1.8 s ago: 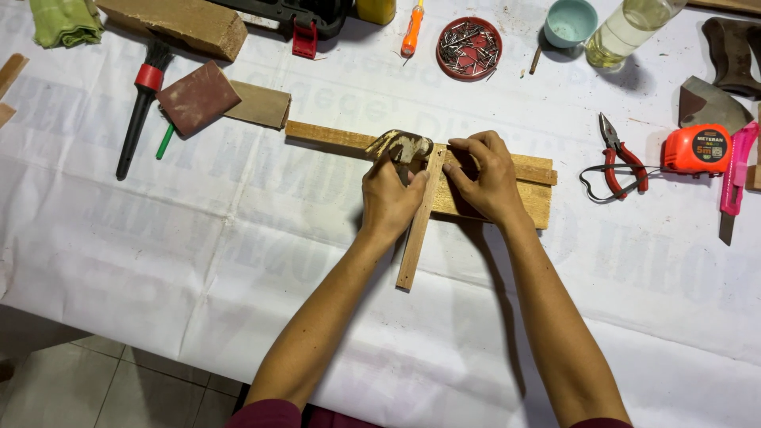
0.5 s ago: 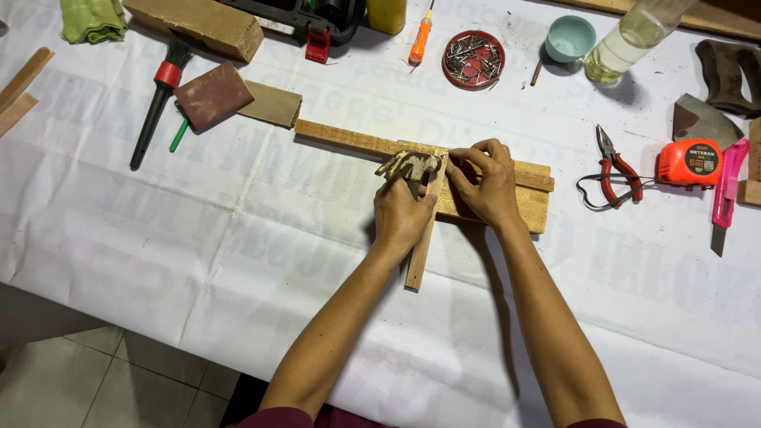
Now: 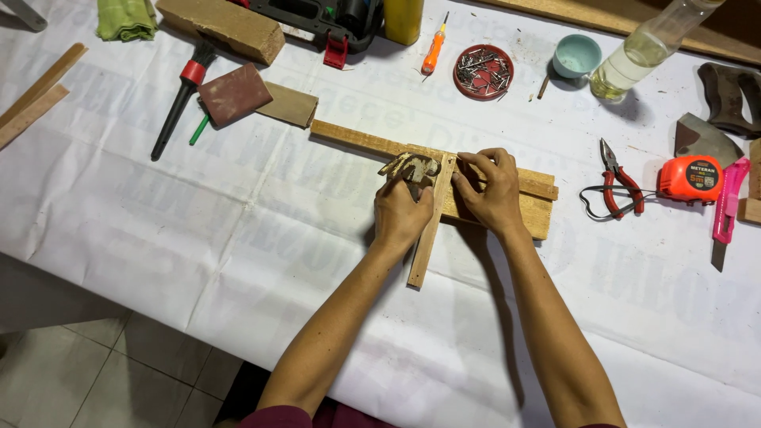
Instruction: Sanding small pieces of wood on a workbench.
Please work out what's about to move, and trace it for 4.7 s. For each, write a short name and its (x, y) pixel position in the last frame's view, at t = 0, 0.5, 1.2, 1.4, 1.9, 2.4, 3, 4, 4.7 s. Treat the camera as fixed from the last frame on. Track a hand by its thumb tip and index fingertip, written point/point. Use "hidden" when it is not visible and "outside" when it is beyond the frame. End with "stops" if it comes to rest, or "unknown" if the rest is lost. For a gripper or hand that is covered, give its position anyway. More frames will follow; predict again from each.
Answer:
claw hammer: (411, 177) (370, 201) (280, 149) (270, 110) (292, 75) (294, 65) (291, 80) (291, 80) hidden
left hand: (427, 191)/(424, 196) (378, 207)/(369, 201) (288, 163)/(274, 142) (281, 126)/(268, 103) (294, 85)/(288, 69) (298, 84)/(293, 67) (304, 104)/(302, 84) (443, 269)/(442, 244) (666, 330)/(690, 303)
right hand: (456, 176)/(462, 158) (387, 216)/(385, 182) (303, 177)/(297, 131) (291, 145)/(293, 98) (302, 99)/(316, 68) (310, 104)/(321, 68) (309, 123)/(311, 88) (444, 282)/(450, 243) (657, 341)/(696, 304)

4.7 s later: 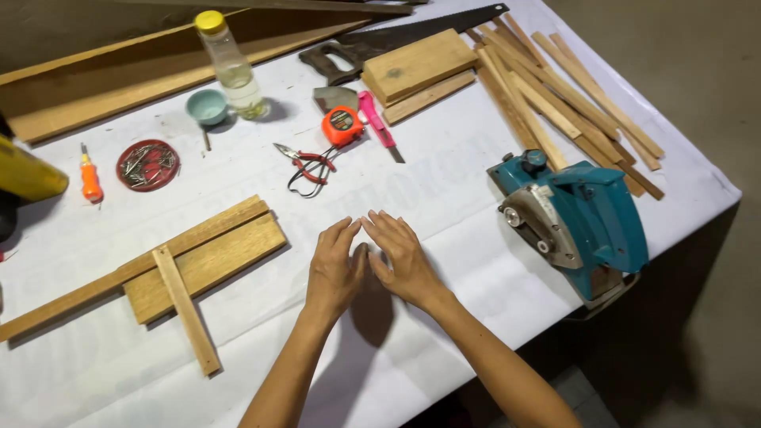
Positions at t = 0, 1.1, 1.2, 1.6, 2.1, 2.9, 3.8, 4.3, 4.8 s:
long flat pale wood strip: (597, 101) (597, 101) (597, 101) (597, 101) (606, 92) (616, 70) outside stops
thick pale wood strip: hidden hidden hidden hidden hidden (534, 91) (553, 115) (545, 84) (562, 73)
long pale wood strip with a small hole: (523, 107) (523, 107) (523, 107) (523, 107) (523, 107) (523, 107) (523, 107) (519, 60) (538, 58)
wide tan wood strip: hidden (534, 57) (534, 57) (534, 57) (535, 60) (563, 108) (572, 106) (577, 106) (569, 106)
left hand: (363, 248)/(357, 222) (557, 108)/(569, 88) (554, 104)/(563, 90) (551, 91)/(562, 80) (539, 119)/(563, 92) (561, 85)/(556, 84) (560, 94)/(572, 85) (539, 102)/(544, 93) (541, 103)/(550, 96)
right hand: (374, 257)/(365, 219) (581, 112)/(578, 84) (577, 113)/(583, 86) (572, 120)/(578, 92) (614, 119)/(628, 93) (590, 124)/(583, 108) (602, 151)/(605, 121) (640, 122)/(639, 96) (567, 134)/(576, 114)

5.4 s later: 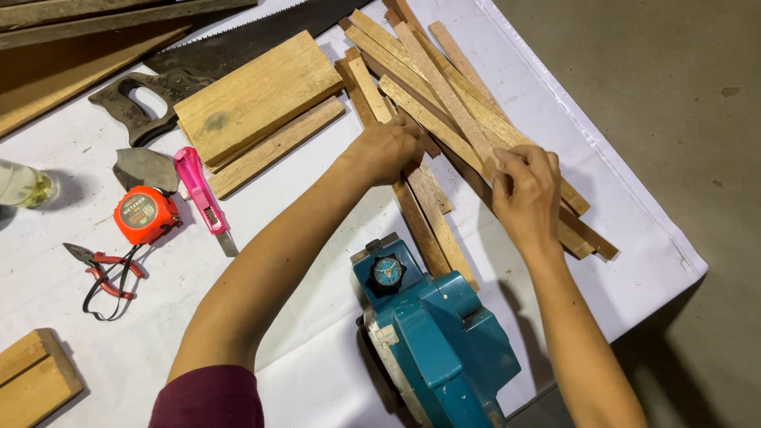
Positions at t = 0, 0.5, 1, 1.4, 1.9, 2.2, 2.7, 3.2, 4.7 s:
short wood strip with a small hole: (430, 184) (413, 152) (446, 142) (434, 162) (385, 184) (334, 213) (248, 290) (157, 398) (240, 340)
long pinkish wood strip: (458, 113) (473, 135) stops
long pale wood strip with a small hole: (386, 117) (400, 174) (417, 134) stops
left hand: (403, 172)/(414, 166) (394, 164)/(399, 157) (424, 132)/(449, 111) (410, 165)/(422, 145) (366, 201)/(368, 186) (307, 242)/(310, 221) (202, 343)/(206, 330) outside outside
right hand: (497, 173)/(499, 153) (437, 198)/(444, 182) (473, 171)/(474, 161) (463, 173)/(460, 164) (400, 206)/(398, 178) (358, 223)/(320, 214) (265, 314)/(213, 317) outside outside

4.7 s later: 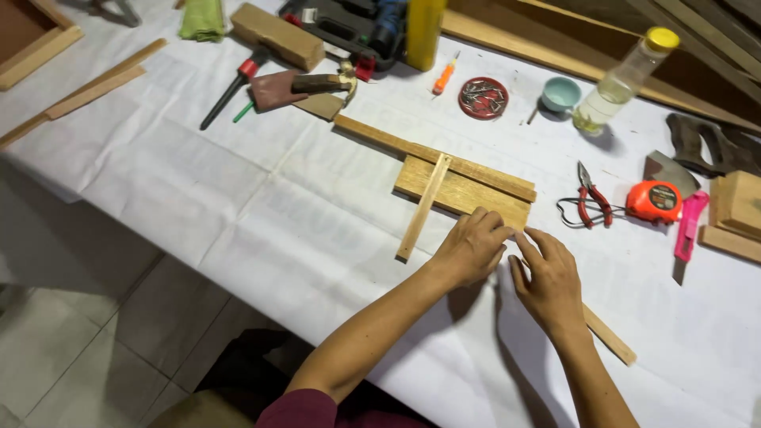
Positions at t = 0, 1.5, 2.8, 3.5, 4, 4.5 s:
reddish-brown sandpaper: (275, 90) (274, 82) (479, 184) (589, 272) (634, 303) (604, 250)
short wood strip with a small hole: (580, 309) (580, 309) (580, 309) (591, 296) (609, 314) (609, 312)
left hand: (503, 248)/(513, 231) (266, 107)/(261, 78) (476, 211)/(473, 172) (579, 304)/(605, 273) (619, 322)/(641, 307) (602, 273)/(607, 254)
right hand: (513, 260)/(517, 231) (278, 107)/(266, 85) (492, 207)/(488, 177) (605, 307)/(624, 289) (637, 339)/(649, 333) (639, 335)/(653, 322)

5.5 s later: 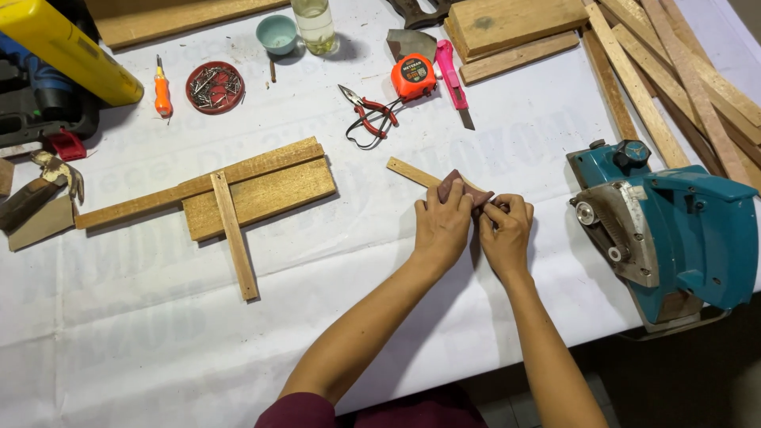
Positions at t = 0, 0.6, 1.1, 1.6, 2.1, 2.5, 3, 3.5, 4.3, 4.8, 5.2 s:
reddish-brown sandpaper: (463, 193) (415, 167) (421, 168) (464, 196) (391, 158) (455, 190) (405, 164) (424, 168) (412, 166) (405, 155) (454, 185)
short wood strip with a small hole: (449, 190) (459, 197) (456, 191) (444, 189) (452, 193) (448, 189) (455, 197) (453, 191) (452, 193) (447, 199) (435, 185)
left hand: (467, 216)/(465, 200) (407, 192)/(421, 173) (417, 191)/(426, 174) (466, 221)/(469, 203) (388, 184)/(399, 163) (453, 213)/(458, 194) (396, 195)/(419, 164) (419, 193)/(427, 174) (408, 192)/(419, 177) (403, 177)/(399, 152) (455, 213)/(460, 191)

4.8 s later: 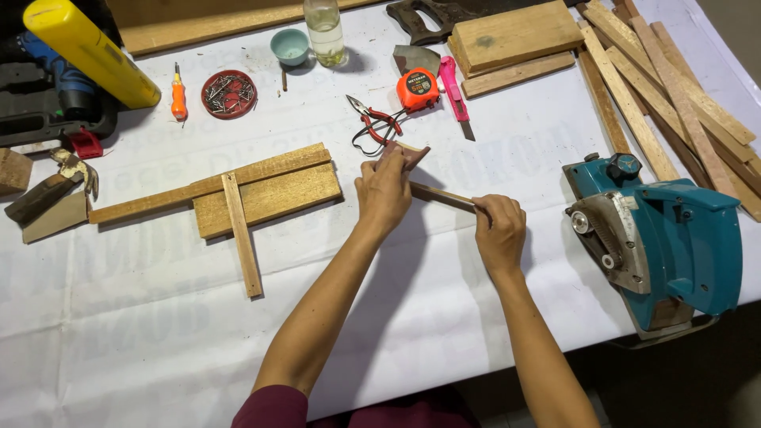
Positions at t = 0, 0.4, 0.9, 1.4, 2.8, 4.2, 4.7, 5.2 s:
reddish-brown sandpaper: (405, 156) (452, 187) (392, 168) (433, 186) (446, 187) (406, 195) (388, 205) (385, 197)
short wood strip with a small hole: (446, 199) (434, 186) (444, 192) (445, 194) (443, 187) (404, 192) (382, 204) (366, 217)
left hand: (404, 177)/(400, 154) (453, 214)/(458, 192) (386, 196)/(400, 173) (432, 208)/(437, 188) (441, 210)/(444, 190) (377, 221)/(383, 214) (355, 238)/(355, 225) (353, 237)/(349, 226)
right hand: (478, 207)/(476, 203) (479, 213)/(470, 207) (478, 212)/(469, 203) (478, 214)/(469, 206) (481, 214)/(473, 203) (427, 221)/(401, 190) (399, 232)/(369, 208) (405, 223)/(369, 200)

